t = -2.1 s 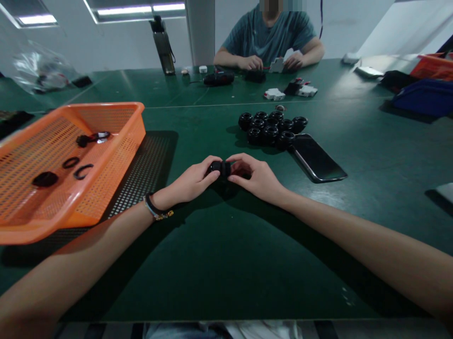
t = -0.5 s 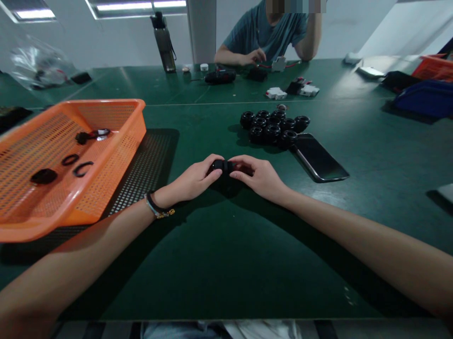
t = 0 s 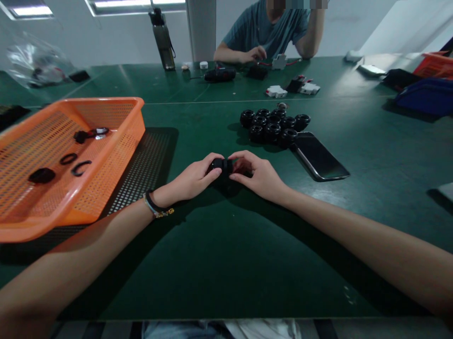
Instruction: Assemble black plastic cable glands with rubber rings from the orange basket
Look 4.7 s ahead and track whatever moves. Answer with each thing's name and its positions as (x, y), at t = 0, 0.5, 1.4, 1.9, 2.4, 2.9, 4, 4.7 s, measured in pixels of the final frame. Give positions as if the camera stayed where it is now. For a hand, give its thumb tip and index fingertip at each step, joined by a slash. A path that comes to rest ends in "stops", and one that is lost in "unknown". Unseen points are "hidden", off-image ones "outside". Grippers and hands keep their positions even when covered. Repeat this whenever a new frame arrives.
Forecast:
left hand: (222, 170)/(225, 163) (222, 170)/(225, 163) (222, 170)/(225, 163) (222, 170)/(225, 163) (221, 170)/(225, 163) (222, 171)/(225, 163) (226, 178)/(229, 167) (224, 180)/(229, 159)

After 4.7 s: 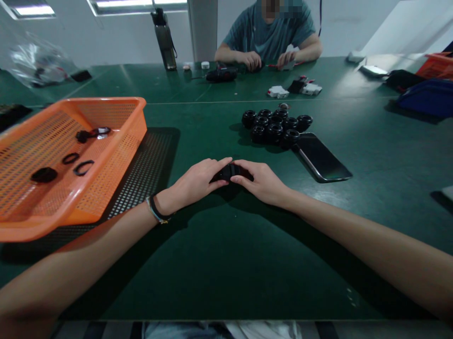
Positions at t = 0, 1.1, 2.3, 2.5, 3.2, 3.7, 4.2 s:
left hand: (226, 181)/(231, 159) (231, 182)/(226, 174) (230, 176)/(226, 175) (230, 176)/(226, 173) (232, 178)/(225, 173) (230, 172)/(226, 173) (232, 178)/(227, 173)

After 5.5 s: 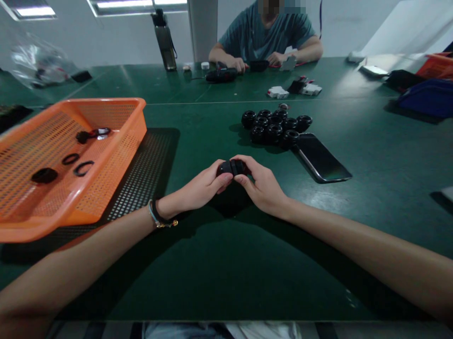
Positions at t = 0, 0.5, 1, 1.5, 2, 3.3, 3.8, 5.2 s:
black plastic cable gland: (231, 169) (231, 171) (231, 170) (231, 173) (230, 172) (232, 171) (231, 170) (237, 140)
left hand: (233, 172)/(228, 178) (231, 178)/(229, 169) (232, 172)/(229, 177) (236, 177)/(230, 178) (234, 180)/(228, 174) (236, 179)/(232, 171) (234, 179)/(230, 169) (216, 173)/(222, 166)

